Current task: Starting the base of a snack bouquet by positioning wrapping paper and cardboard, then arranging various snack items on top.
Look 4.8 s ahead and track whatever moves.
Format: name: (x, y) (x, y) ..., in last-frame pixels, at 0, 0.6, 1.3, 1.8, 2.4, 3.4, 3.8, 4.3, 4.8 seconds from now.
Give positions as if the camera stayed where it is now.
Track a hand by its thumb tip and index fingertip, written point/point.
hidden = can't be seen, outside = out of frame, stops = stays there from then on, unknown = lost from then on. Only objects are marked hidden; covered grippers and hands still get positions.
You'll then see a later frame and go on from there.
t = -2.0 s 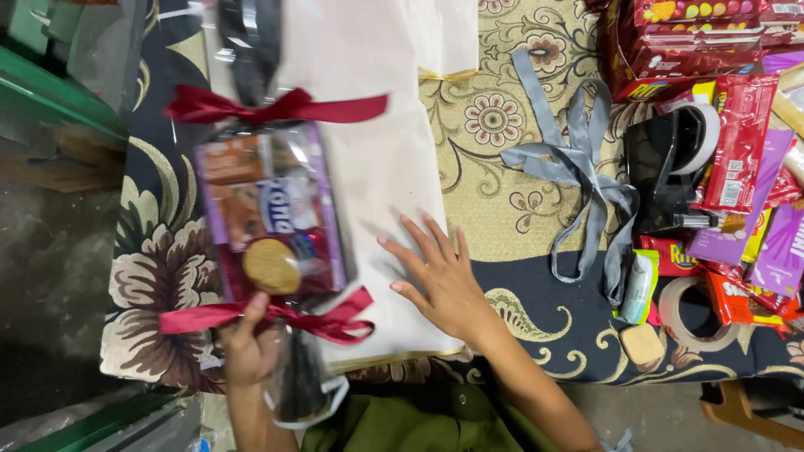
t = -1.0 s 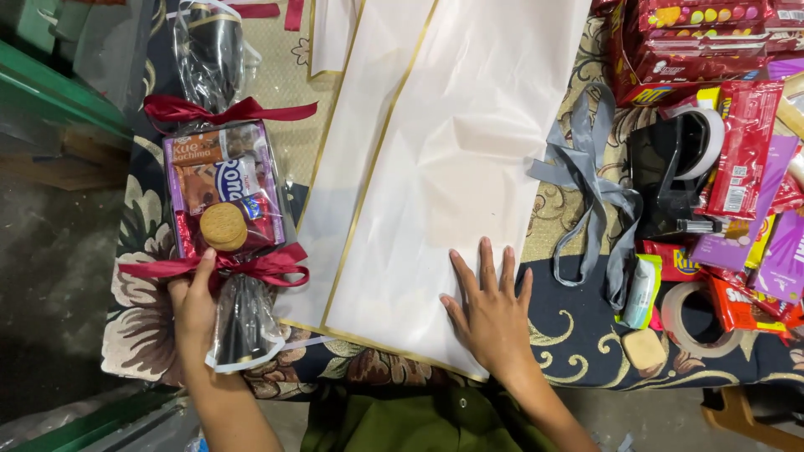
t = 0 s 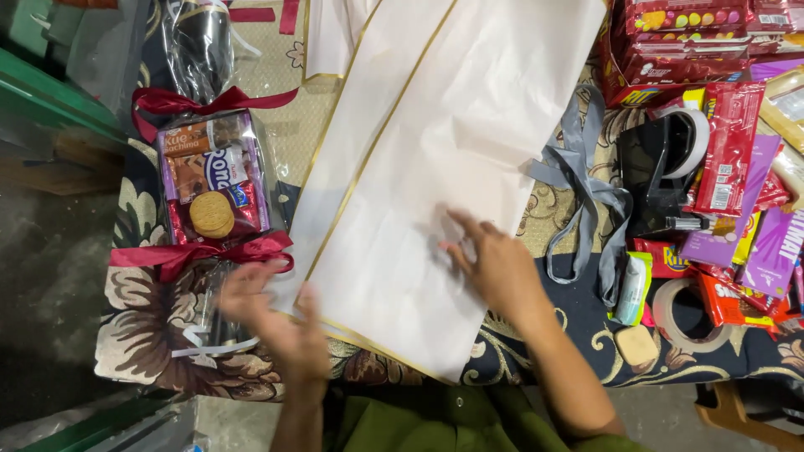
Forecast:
candy-shaped snack bouquet with red ribbons: (214, 178) (214, 178) (214, 178) (208, 176) (187, 170) stops
white gold-edged wrapping paper sheet: (433, 176) (434, 174) (509, 143) (534, 156) (478, 160) (454, 168) stops
left hand: (302, 281)/(260, 267) (415, 300)/(371, 250) (379, 269)/(360, 229) (292, 252)/(283, 215) (257, 249)/(255, 228) (352, 259)/(338, 240) (434, 284)/(423, 242) (431, 283)/(422, 242) (443, 295)/(433, 254)
right hand: (442, 243)/(451, 209) (528, 112)/(598, 93) (646, 121)/(677, 102) (600, 222)/(643, 236) (524, 230)/(563, 225) (476, 328)/(447, 306) (463, 191)/(472, 151) (450, 163)/(468, 114) (438, 138)/(468, 130)

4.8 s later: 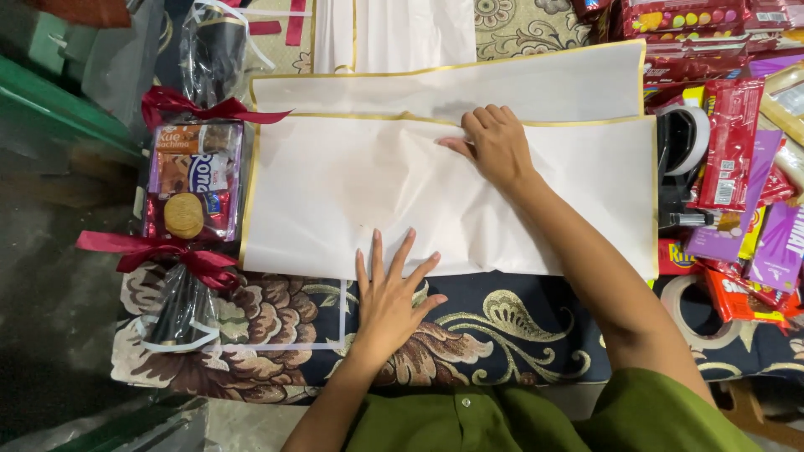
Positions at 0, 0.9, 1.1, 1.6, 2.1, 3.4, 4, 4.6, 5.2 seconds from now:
white gold-edged wrapping paper sheet: (452, 167) (458, 166) (455, 166) (451, 169) (451, 168) (434, 263) (439, 228) (438, 200) (429, 199)
left hand: (449, 296)/(439, 255) (406, 272)/(409, 275) (403, 273)/(404, 277) (421, 275)/(416, 255) (419, 272)/(416, 246) outside/(387, 406) (394, 298)/(367, 241) (390, 261)/(365, 211) (401, 205)/(376, 166)
right hand: (441, 142)/(470, 133) (527, 274)/(519, 267) (538, 264)/(534, 267) (511, 231)/(519, 224) (437, 176)/(452, 126) (518, 375)/(514, 347) (487, 259)/(498, 219) (483, 225)/(495, 186) (502, 180)/(520, 150)

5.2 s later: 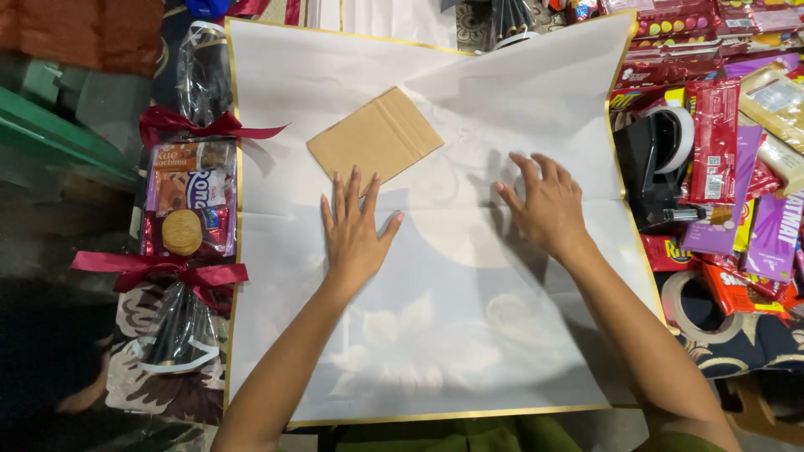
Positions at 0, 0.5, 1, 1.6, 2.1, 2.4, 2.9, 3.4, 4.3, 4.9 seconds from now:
white gold-edged wrapping paper sheet: (430, 208) (436, 197) (436, 196) (439, 199) (437, 197) (437, 194) stops
brown cardboard rectangle: (376, 141) (376, 141) (376, 141) (416, 151) (423, 154) (423, 152) (425, 150) (424, 148) (422, 169) (419, 185)
left hand: (402, 215)/(376, 178) (402, 198)/(377, 162) (402, 201)/(381, 163) (398, 207)/(396, 197) (402, 217)/(396, 170) (401, 214)/(372, 157) (404, 206)/(389, 154) (403, 209)/(395, 176) (402, 211)/(400, 193) (406, 215)/(404, 190)
right hand: (500, 186)/(516, 157) (491, 159)/(507, 130) (497, 158)/(513, 133) (510, 159)/(531, 126) (469, 190)/(467, 160) (468, 186)/(466, 158) (466, 194)/(468, 165) (460, 199)/(465, 166) (469, 199)/(468, 195) (457, 212)/(467, 206)

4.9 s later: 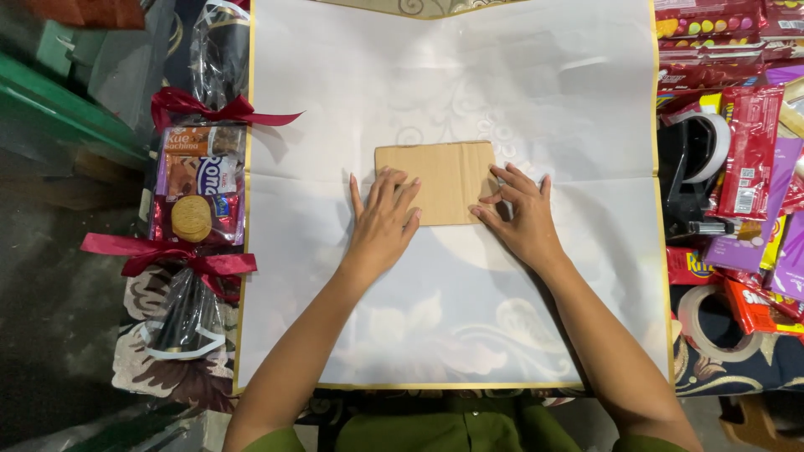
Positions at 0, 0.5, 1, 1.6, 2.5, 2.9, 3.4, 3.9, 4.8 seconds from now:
brown cardboard rectangle: (436, 183) (435, 193) (438, 192) (445, 192) stops
left hand: (419, 212)/(418, 185) (434, 223)/(417, 191) (436, 225)/(420, 192) (440, 225)/(427, 192) stops
right hand: (472, 212)/(481, 205) (474, 211)/(487, 213) (498, 191)/(504, 192) (512, 188)/(573, 138) (502, 202)/(562, 122) (506, 197)/(562, 115) stops

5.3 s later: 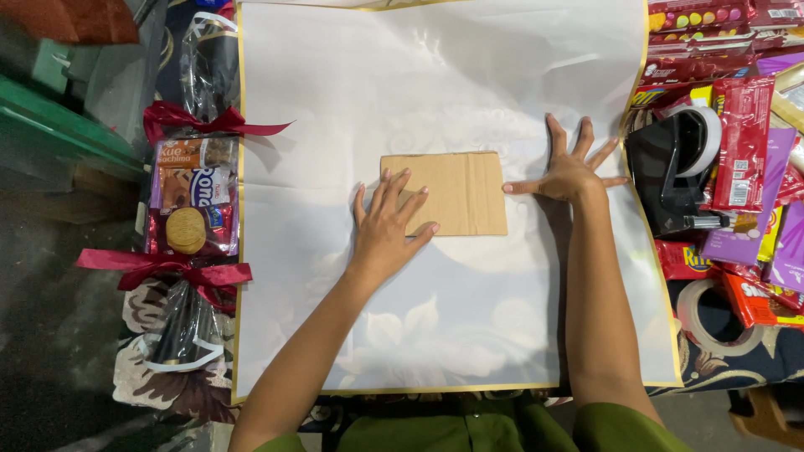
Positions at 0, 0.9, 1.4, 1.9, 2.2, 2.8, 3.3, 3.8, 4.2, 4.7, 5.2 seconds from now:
left hand: (437, 229)/(426, 196) (438, 228)/(426, 195) (407, 200)/(412, 186) (395, 195)/(341, 139) (384, 194)/(333, 140) (382, 197)/(323, 139) (381, 193)/(321, 135) (381, 198)/(320, 132) (380, 198)/(319, 135) (412, 203)/(410, 172) (413, 204)/(409, 174)
right hand: (498, 194)/(552, 114) (496, 200)/(497, 153) (500, 191)/(492, 187) (501, 193)/(493, 187) (501, 194)/(493, 188) (502, 194)/(493, 189) (501, 193)/(493, 189) (500, 193)/(492, 189) (498, 193)/(492, 187) (496, 194)/(494, 186) (486, 191)/(485, 182)

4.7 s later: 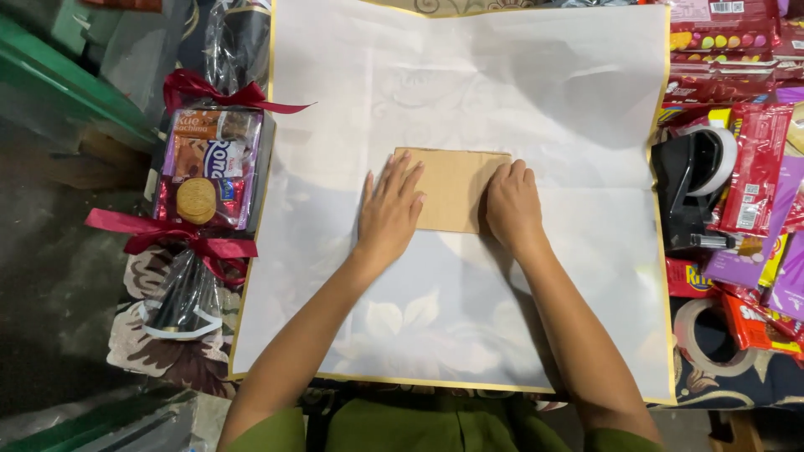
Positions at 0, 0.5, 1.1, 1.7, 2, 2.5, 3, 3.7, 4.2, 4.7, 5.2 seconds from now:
brown cardboard rectangle: (451, 191) (450, 191) (450, 192) (449, 192) (449, 193) (449, 193) (448, 193) (449, 194) (451, 194) (450, 194) (468, 191)
left hand: (421, 197)/(421, 166) (422, 198)/(420, 168) (421, 199)/(419, 169) (420, 199)/(418, 171) (420, 200)/(419, 171) (420, 200)/(419, 172) (420, 200)/(419, 173) (420, 202)/(419, 171) (439, 208)/(457, 192) (448, 216)/(454, 202) (465, 214)/(474, 194)
right hand: (504, 196)/(502, 189) (494, 192)/(495, 183) (482, 198)/(490, 179) (479, 203)/(487, 177) (479, 203)/(486, 176) (479, 204)/(486, 177) (479, 205)/(486, 176) (479, 204)/(487, 179) (478, 200)/(485, 176) (470, 203)/(473, 184) (607, 162)/(607, 162)

